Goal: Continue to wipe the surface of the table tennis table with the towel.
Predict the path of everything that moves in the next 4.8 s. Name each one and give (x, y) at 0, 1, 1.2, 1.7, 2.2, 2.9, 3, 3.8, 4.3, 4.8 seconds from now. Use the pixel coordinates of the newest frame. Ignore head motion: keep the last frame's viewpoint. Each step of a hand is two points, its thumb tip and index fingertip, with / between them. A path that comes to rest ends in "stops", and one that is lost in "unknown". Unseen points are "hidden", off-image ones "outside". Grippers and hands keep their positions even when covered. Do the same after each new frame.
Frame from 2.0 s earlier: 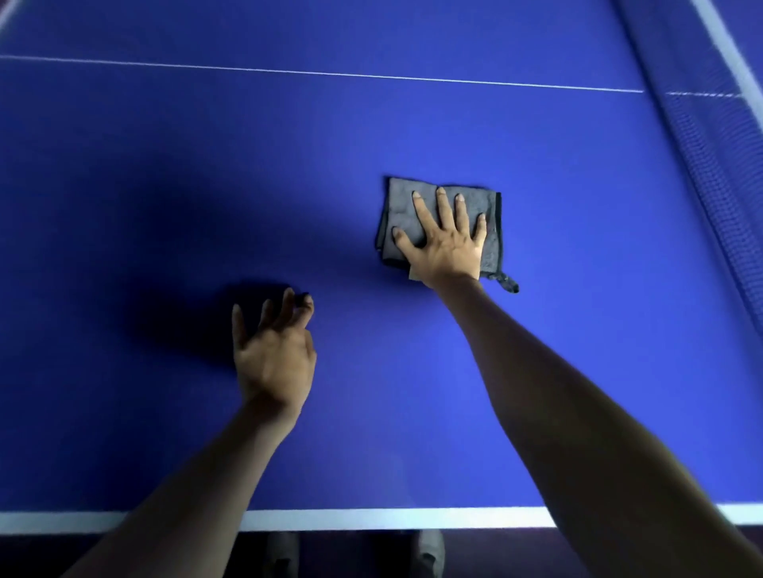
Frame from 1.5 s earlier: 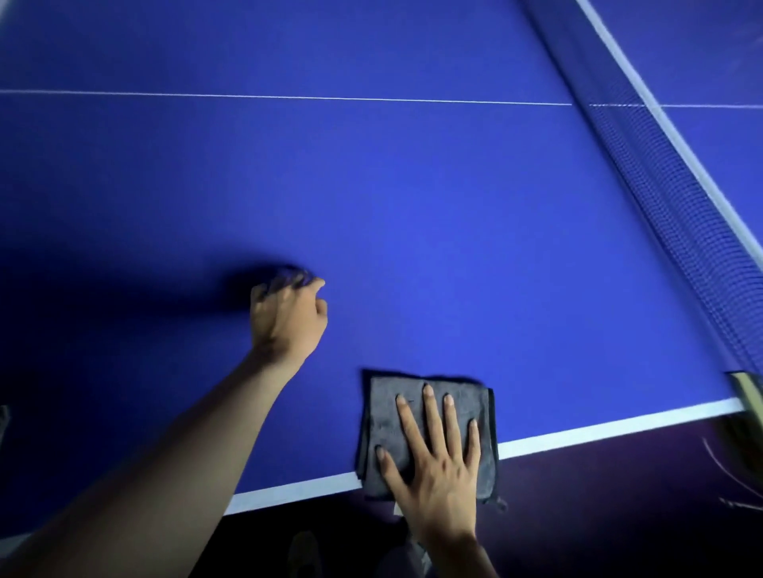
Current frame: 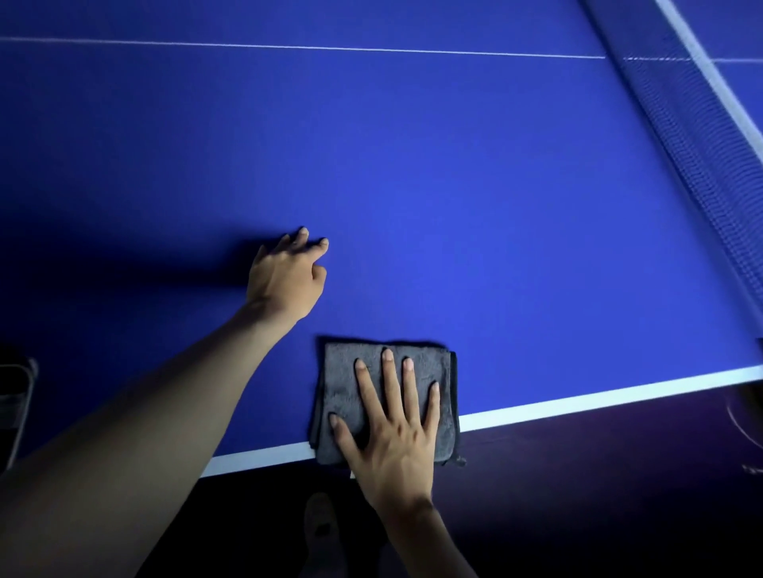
gray towel with black trim: (386, 403) (361, 137) (359, 96) (359, 74) (392, 89) (495, 80) (530, 79) (474, 92) (417, 107) (597, 103)
left hand: (308, 268)/(316, 245) (294, 165)/(292, 139) (303, 122)/(291, 107) (308, 123)/(290, 100) (321, 118)/(300, 105) (324, 114)/(296, 98) (324, 114)/(297, 96) (323, 113)/(296, 100) (319, 118)/(297, 101) (316, 122)/(296, 98)
right hand: (339, 417)/(368, 364) (322, 135)/(344, 105) (323, 92)/(340, 67) (336, 65)/(335, 50) (362, 80)/(372, 53) (467, 76)/(474, 58) (503, 75)/(510, 56) (443, 86)/(454, 65) (389, 109)/(393, 83) (571, 102)/(581, 80)

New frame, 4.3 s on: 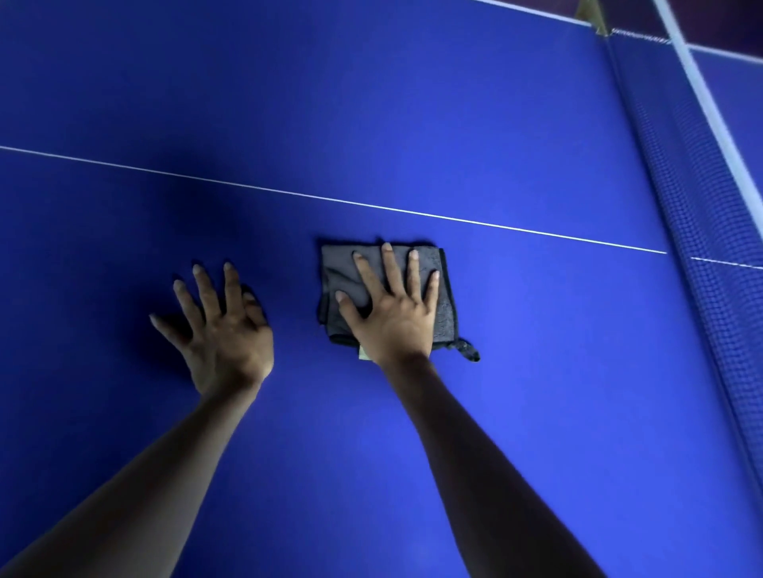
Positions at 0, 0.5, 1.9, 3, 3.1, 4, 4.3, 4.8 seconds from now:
gray towel with black trim: (387, 296) (645, 330) (626, 396) (343, 451) (395, 459) (660, 543) (497, 563) (327, 564)
left hand: (243, 298)/(222, 267) (240, 300)/(221, 265) (275, 414)/(274, 374) (243, 496)/(248, 436) (278, 519)/(289, 459) (378, 558)/(369, 492) outside/(283, 563) outside
right hand: (345, 296)/(363, 256) (606, 321)/(627, 288) (595, 388)/(603, 355) (311, 451)/(316, 409) (366, 450)/(370, 410) (628, 525)/(630, 479) (459, 549)/(471, 489) (287, 577)/(291, 520)

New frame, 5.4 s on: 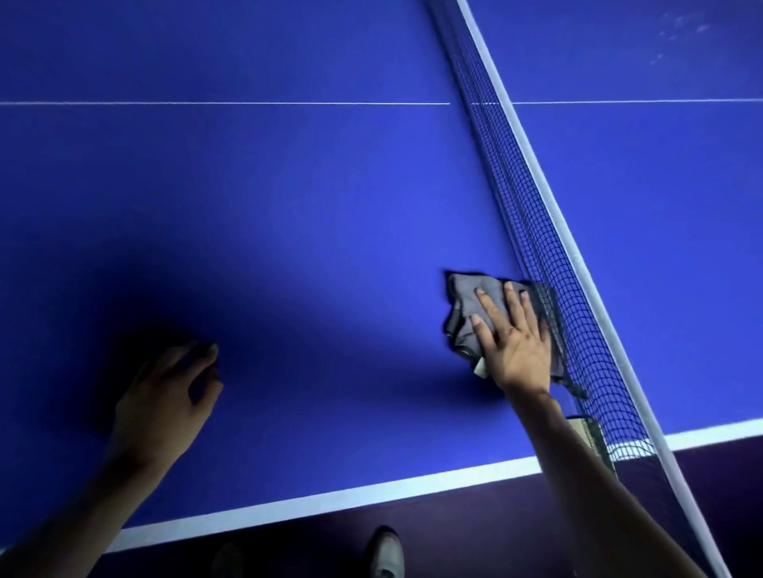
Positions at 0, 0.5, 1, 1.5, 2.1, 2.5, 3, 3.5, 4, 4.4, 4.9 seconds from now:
gray towel with black trim: (507, 327) (401, 354) (100, 416) (297, 413) (506, 419) (322, 447) (15, 486) (179, 534) outside outside outside
left hand: (213, 375)/(212, 353) (163, 386)/(186, 355) outside (89, 476)/(107, 443) (142, 469)/(157, 438) (37, 477)/(63, 446) outside outside outside outside outside
right hand: (478, 321)/(486, 292) (368, 342)/(385, 315) (40, 424)/(65, 382) (261, 415)/(301, 363) (471, 415)/(510, 374) (275, 444)/(330, 398) outside outside/(177, 513) outside outside outside

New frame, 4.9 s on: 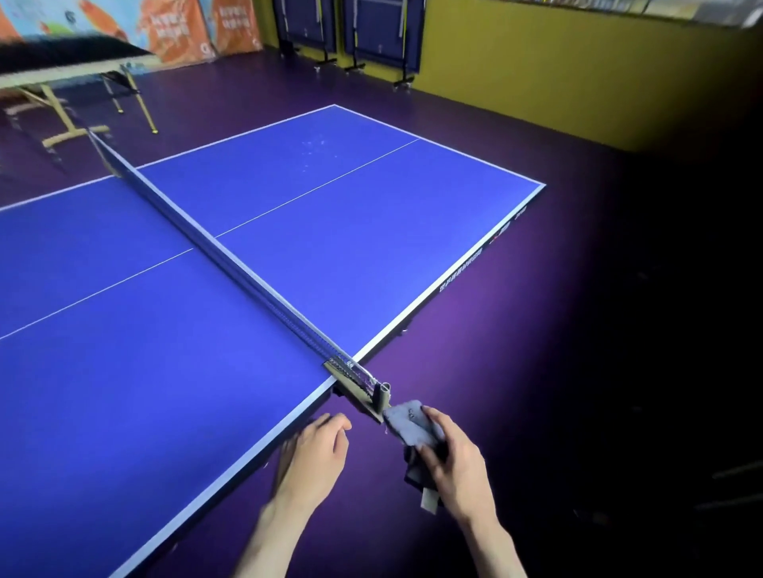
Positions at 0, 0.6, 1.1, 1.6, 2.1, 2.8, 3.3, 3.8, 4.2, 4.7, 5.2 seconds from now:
gray towel with black trim: (417, 439) (454, 340) (432, 272) (392, 240) (301, 232) (247, 256) (241, 249) (272, 277) (271, 273) (271, 263) (272, 262)
left hand: (338, 428)/(346, 424) (403, 317)/(408, 318) (385, 286)/(385, 281) (344, 265)/(341, 265) (262, 255)/(257, 254) (228, 275)/(219, 271) (227, 276)/(221, 273) (252, 297)/(236, 287) (250, 295)/(236, 288) (253, 296)/(241, 293) (252, 297)/(240, 293)
right hand: (420, 449)/(425, 411) (454, 345)/(451, 319) (433, 274)/(424, 260) (386, 234)/(376, 239) (296, 227)/(285, 231) (240, 270)/(228, 256) (227, 257)/(224, 248) (262, 282)/(264, 271) (261, 291)/(253, 271) (257, 273)/(256, 258) (257, 275)/(257, 258)

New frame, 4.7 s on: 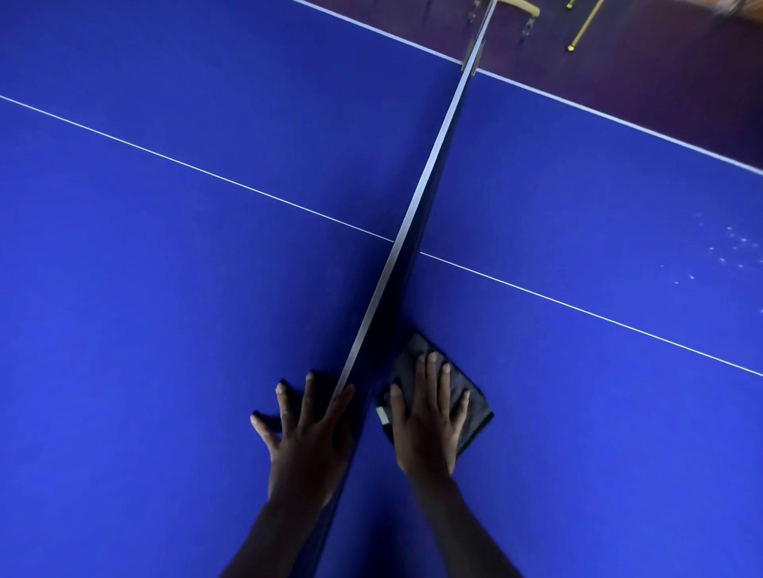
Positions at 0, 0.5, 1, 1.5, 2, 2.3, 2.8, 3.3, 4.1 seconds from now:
gray towel with black trim: (434, 399) (437, 400) (427, 438) (435, 436) (375, 465) (396, 443) (441, 314) (421, 383) (449, 286)
left hand: (340, 429)/(344, 391) (339, 425)/(343, 389) (344, 422)/(348, 384) (337, 433)/(346, 387) (333, 399)/(330, 389) (345, 354)/(359, 338) (344, 359)/(360, 337) (343, 354)/(360, 335) (344, 360)/(363, 335)
right hand: (398, 389)/(430, 361) (395, 392)/(431, 361) (384, 431)/(422, 396) (442, 424)/(425, 425) (351, 436)/(390, 410) (381, 404)/(421, 391) (427, 284)/(453, 266) (401, 352)/(430, 332) (433, 260)/(456, 245)

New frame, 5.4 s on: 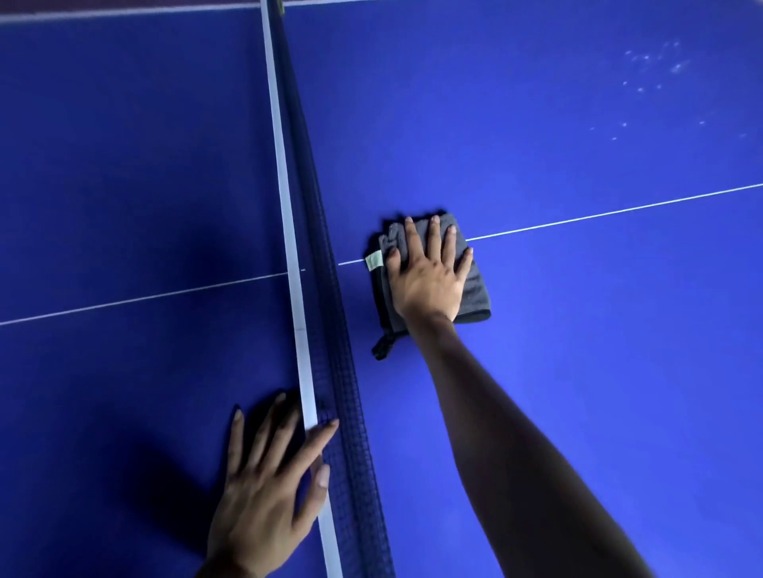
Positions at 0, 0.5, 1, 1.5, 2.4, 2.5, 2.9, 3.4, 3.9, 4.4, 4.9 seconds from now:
gray towel with black trim: (429, 274) (495, 448) (517, 515) (474, 275) (573, 523) (564, 500) (502, 297) (577, 426) (575, 333) (593, 326) (665, 444)
left hand: (321, 460)/(328, 416) (313, 460)/(323, 417) (316, 460)/(322, 418) (320, 458)/(325, 416) (424, 387)/(432, 345) (424, 371)/(432, 330) (419, 364)/(424, 327) (456, 366)/(436, 330) (487, 369)/(493, 327) (498, 369)/(487, 335) (527, 351)/(528, 326)
right hand: (399, 254)/(417, 221) (454, 417)/(474, 373) (474, 472)/(496, 425) (440, 255)/(473, 224) (523, 487)/(560, 447) (515, 466)/(553, 427) (465, 274)/(496, 247) (535, 403)/(571, 368) (540, 309)/(567, 281) (557, 306)/(585, 274) (617, 411)/(648, 376)

